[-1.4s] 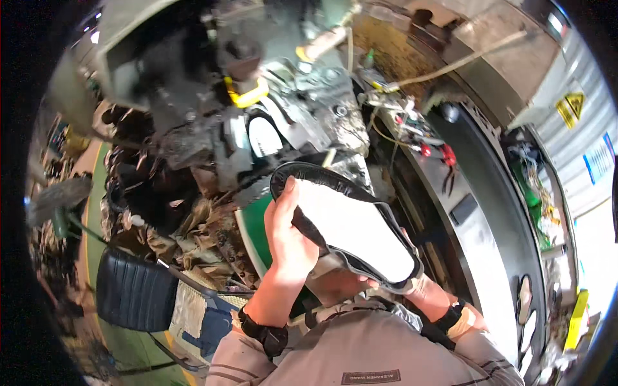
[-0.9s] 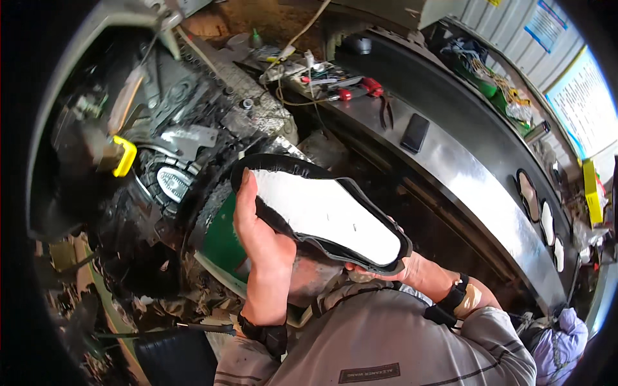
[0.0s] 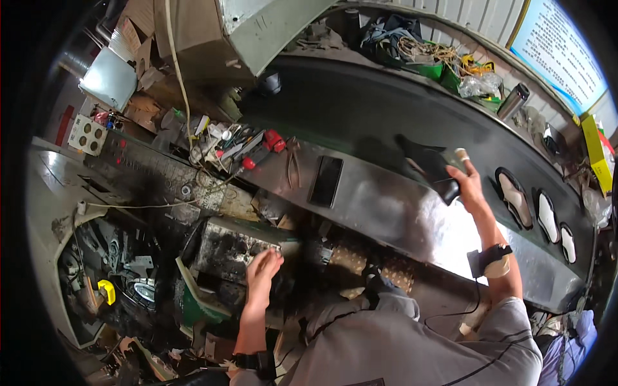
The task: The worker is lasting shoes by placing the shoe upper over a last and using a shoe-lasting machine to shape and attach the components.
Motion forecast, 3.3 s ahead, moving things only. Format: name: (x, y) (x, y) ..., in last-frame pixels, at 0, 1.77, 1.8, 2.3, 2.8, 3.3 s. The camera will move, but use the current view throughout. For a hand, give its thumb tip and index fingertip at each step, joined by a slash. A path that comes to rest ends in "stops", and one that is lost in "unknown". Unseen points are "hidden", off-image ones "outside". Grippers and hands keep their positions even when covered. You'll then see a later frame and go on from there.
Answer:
black lasted shoe with white insole: (428, 167) (473, 177) stops
black leather shoe upper: (269, 83) (381, 150) (386, 147) (413, 142) (432, 198) (380, 207)
green shoe last: hidden hidden hidden (333, 112) (386, 186) hidden
left hand: (272, 254)/(275, 250) (280, 98)/(272, 93) (278, 99)/(270, 93) (321, 129)/(332, 115) (393, 225)/(397, 223) (383, 155)/(376, 160)
right hand: (450, 170)/(454, 156) (406, 152)/(396, 149) (412, 154)/(402, 150) (452, 185)/(439, 183) (454, 226)/(457, 212) (377, 247)/(388, 231)

